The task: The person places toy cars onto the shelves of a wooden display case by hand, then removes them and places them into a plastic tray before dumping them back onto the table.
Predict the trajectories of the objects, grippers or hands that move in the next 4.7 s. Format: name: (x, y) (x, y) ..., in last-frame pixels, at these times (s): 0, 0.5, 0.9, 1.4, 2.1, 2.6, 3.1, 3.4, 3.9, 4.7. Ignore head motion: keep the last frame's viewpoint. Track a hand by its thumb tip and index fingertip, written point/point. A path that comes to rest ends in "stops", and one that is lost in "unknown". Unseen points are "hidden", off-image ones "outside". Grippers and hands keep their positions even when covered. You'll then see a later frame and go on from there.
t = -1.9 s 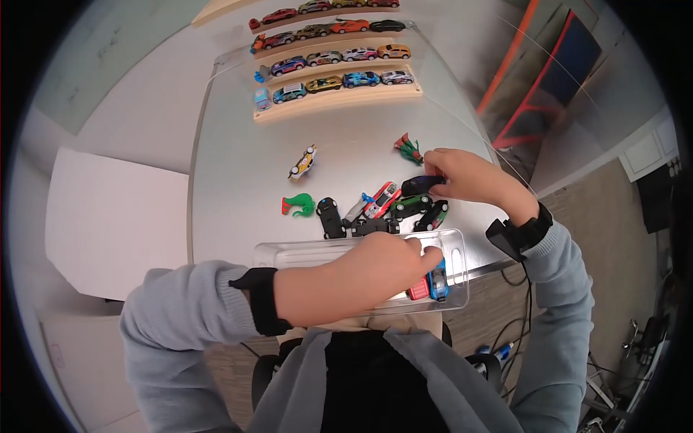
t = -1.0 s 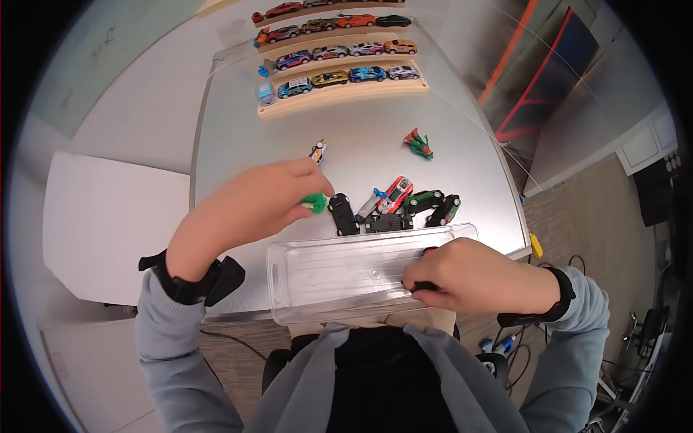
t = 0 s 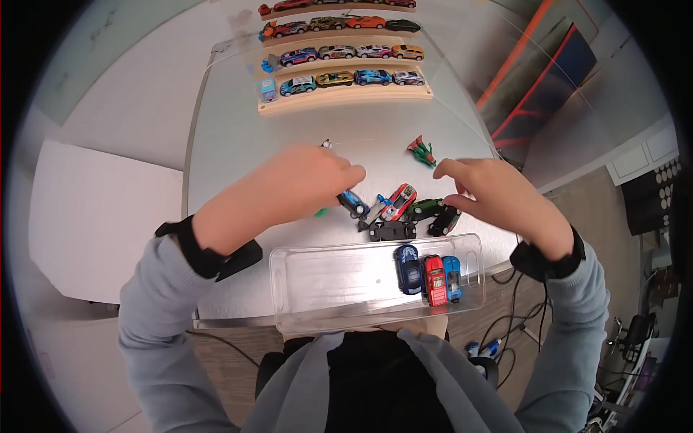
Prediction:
light blue patterned toy race car: (352, 202) (368, 251) (381, 289) (385, 291) (392, 293) (392, 295) (393, 291) (386, 288) (399, 297) (400, 281)
green toy car: (427, 208) (434, 188) (454, 233) (405, 271) (369, 281) (369, 275) (355, 273) stops
left hand: (338, 209)/(340, 192) (364, 280)/(386, 270) (368, 308)/(390, 285) (385, 333)/(396, 304) (358, 339)/(356, 310) (373, 341)/(374, 300) (367, 336)/(357, 294) (370, 334)/(357, 294) (370, 333)/(355, 292) (366, 334)/(364, 285)
right hand: (450, 205)/(445, 182) (454, 193)/(446, 180) (473, 224)/(456, 207) (428, 279)/(412, 266) (412, 289)/(386, 269) (415, 293)/(399, 281) (426, 293)/(389, 274) (413, 289)/(392, 282) (391, 302)/(391, 298) (413, 264)/(414, 244)

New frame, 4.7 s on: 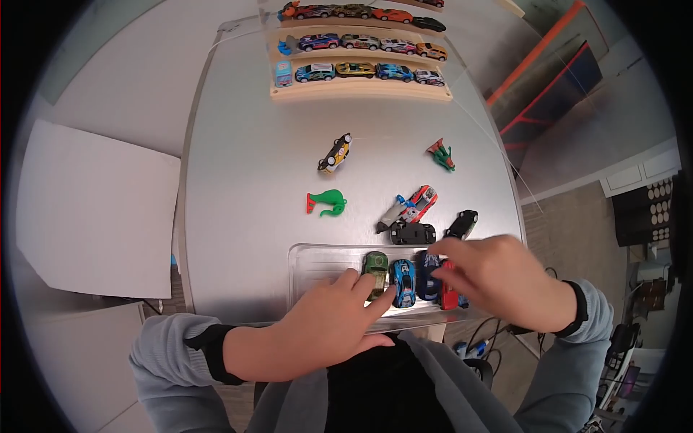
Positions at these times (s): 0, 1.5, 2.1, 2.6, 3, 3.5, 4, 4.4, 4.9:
clear plastic tray: (392, 286) (392, 286) (392, 286) (392, 286) (411, 284) stops
green toy car: (375, 275) hidden (401, 291) stops
dark red and teal toy car: (461, 225) (424, 290) (379, 287) stops
red and white toy car: (419, 204) (419, 204) (419, 206) (444, 193) (374, 289) (357, 290) stops
yellow and white toy car: (336, 153) (336, 153) (336, 153) (336, 153) (336, 153) (336, 153) (336, 153) (335, 146) (336, 213)
green and red figurine: (441, 155) (441, 155) (441, 155) (441, 155) (441, 155) (441, 155) (442, 157) (475, 212) (469, 254)
left hand: (388, 343)/(386, 292) (429, 311)/(431, 281) (377, 305)/(367, 290) (377, 319)/(366, 309) (334, 287)/(334, 285) (360, 346)/(333, 317) (326, 200)/(327, 176) (322, 153)/(331, 129) (337, 298)/(351, 284)
right hand: (443, 275)/(447, 254) (469, 300)/(465, 272) (433, 214)/(426, 192) (454, 211)/(442, 183) (386, 303)/(396, 277) (407, 252)/(405, 231) (453, 168)/(451, 151) (497, 221)/(496, 201) (485, 279)/(481, 266)

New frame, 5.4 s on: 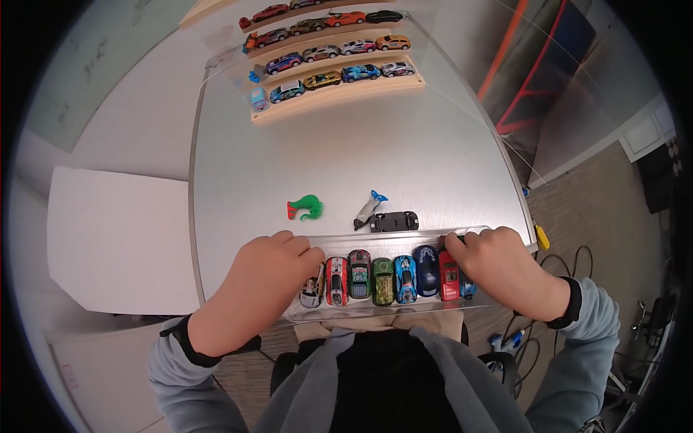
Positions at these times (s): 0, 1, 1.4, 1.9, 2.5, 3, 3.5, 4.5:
curved green figurine with red base: (305, 207) (341, 253) (322, 260) (308, 255) stops
gray and blue figurine: (369, 209) (366, 215) (361, 204) (383, 250) (431, 247) (440, 251) hidden hidden
white toy race car with black underside: (394, 222) (383, 219) (392, 215) (396, 231) (399, 246) (408, 248) (397, 249) (396, 252)
left hand: (302, 272)/(309, 263) (323, 262)/(317, 247) (300, 278)/(299, 265) (342, 299)/(320, 291) (372, 275)/(376, 258) (364, 269)/(385, 251) (356, 272)/(376, 250) (349, 283)/(371, 265)
right hand: (472, 257)/(468, 246) (395, 222)/(372, 201) (409, 217)/(388, 191) (426, 255)/(425, 248) (457, 264)/(474, 252) (469, 267)/(477, 258) (454, 266)/(455, 260) (452, 258)/(448, 247)

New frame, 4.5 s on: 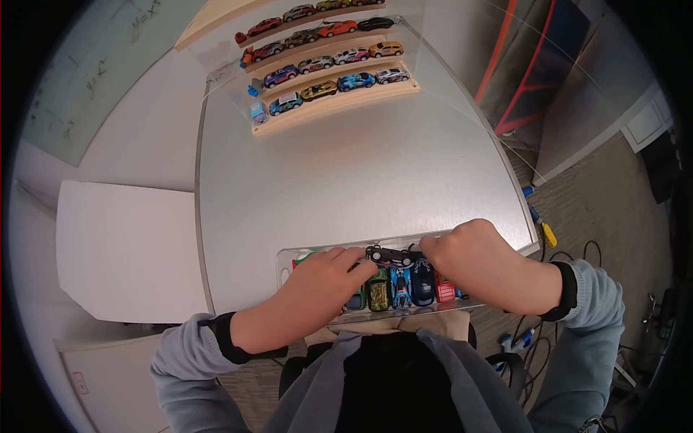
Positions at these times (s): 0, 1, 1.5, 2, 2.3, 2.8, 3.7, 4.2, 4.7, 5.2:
clear plastic tray: (382, 279) (382, 279) (382, 279) (382, 279) (382, 279) (382, 279) (382, 279) (344, 181) (342, 141) (341, 140)
gray and blue figurine: hidden hidden hidden (417, 258) (425, 250) (432, 250) (366, 106) stops
white toy race car with black underside: (391, 257) (398, 266) (391, 257) (392, 257) (395, 269) (396, 258) (333, 113) stops
left hand: (347, 287)/(367, 270) (359, 292)/(380, 281) (346, 296)/(373, 271) (352, 279)/(375, 255) (372, 280)/(383, 258) (373, 278)/(374, 258) (332, 233)/(323, 229) (285, 155)/(289, 150) (269, 156)/(268, 154) (263, 156)/(261, 159)
right hand: (446, 261)/(441, 251) (446, 264)/(442, 255) (448, 265)/(446, 257) (456, 262)/(452, 250) (467, 256)/(462, 244) (466, 261)/(464, 250) (445, 214)/(468, 205) (415, 144)/(413, 140) (423, 89)/(420, 97) (422, 96)/(414, 110)

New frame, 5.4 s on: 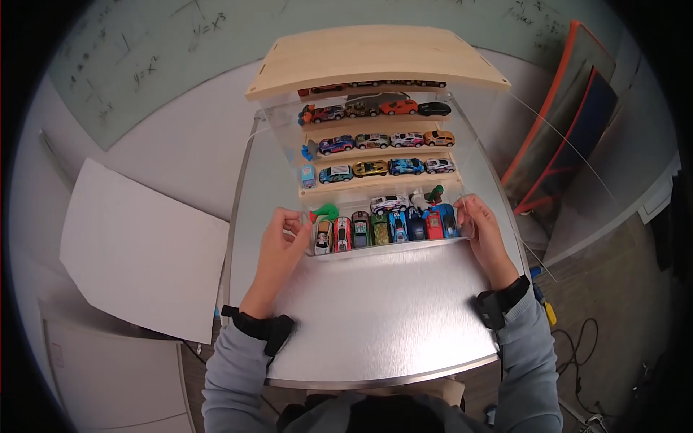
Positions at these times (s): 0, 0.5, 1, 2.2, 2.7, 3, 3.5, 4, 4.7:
clear plastic tray: (384, 224) (381, 209) (385, 202) (309, 236) (252, 286) (259, 226) (259, 193) stops
left hand: (307, 224)/(300, 220) (311, 231)/(308, 223) (312, 235)/(312, 230) (173, 279)/(172, 246) (198, 201)/(205, 200) (242, 160)/(246, 163) (280, 242)/(266, 207) (274, 243)/(270, 205) (334, 192)/(337, 168)
right hand: (471, 198)/(456, 206) (461, 206)/(454, 198) (456, 214)/(457, 207) (445, 262)/(439, 252) (453, 224)/(443, 227) (456, 226)/(446, 228) (478, 213)/(469, 213) (462, 218)/(459, 200) (412, 179)/(416, 160)

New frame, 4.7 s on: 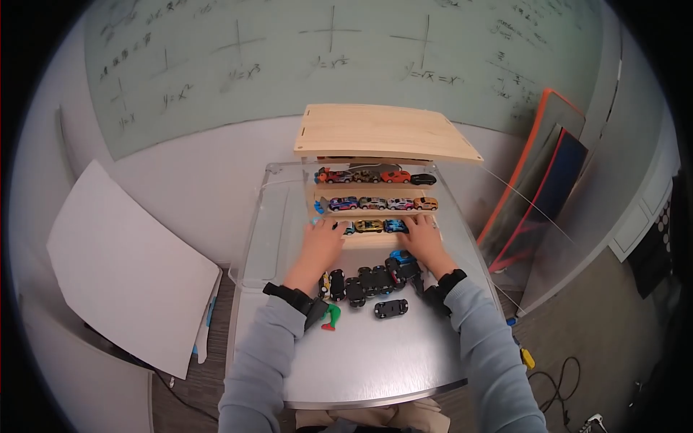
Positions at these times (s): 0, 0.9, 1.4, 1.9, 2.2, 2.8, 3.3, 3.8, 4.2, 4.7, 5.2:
gold toy car: (369, 226) (362, 224) (364, 252) (364, 252) (364, 252) hidden hidden hidden hidden hidden hidden
bright blue toy sports car: (396, 225) (382, 256) (382, 256) (382, 256) hidden hidden hidden hidden hidden hidden hidden
silver patterned toy car: (372, 202) (372, 202) (372, 202) (372, 202) (362, 204) (393, 228) stops
white and pink toy car: (401, 204) (401, 204) (399, 204) (384, 243) (383, 244) (383, 244) (383, 244) (383, 244) (383, 244) (383, 244) hidden
orange toy car: (395, 176) (395, 176) (395, 176) (395, 176) (395, 176) (390, 175) (402, 190) hidden hidden hidden hidden
black toy car: (422, 179) (422, 179) (422, 179) (422, 179) (422, 179) (425, 178) (423, 202) (420, 227) stops
left hand: (339, 242)/(344, 223) (343, 244)/(342, 227) (358, 261)/(353, 246) (356, 254)/(349, 244) (355, 240)/(350, 229) (357, 243)/(351, 234) (341, 232)/(337, 211) (349, 239)/(343, 225) (359, 236)/(351, 235) (344, 216)/(340, 208) (369, 260)/(371, 249)
right hand: (402, 235)/(407, 220) (375, 237)/(370, 220) (400, 216)/(397, 203) (394, 243)/(394, 229) (358, 211)/(354, 194) (386, 192)/(384, 176) (404, 195)/(401, 181) (394, 207)/(396, 195) (353, 182)/(350, 164) (363, 196)/(361, 182) (398, 182)/(397, 167)

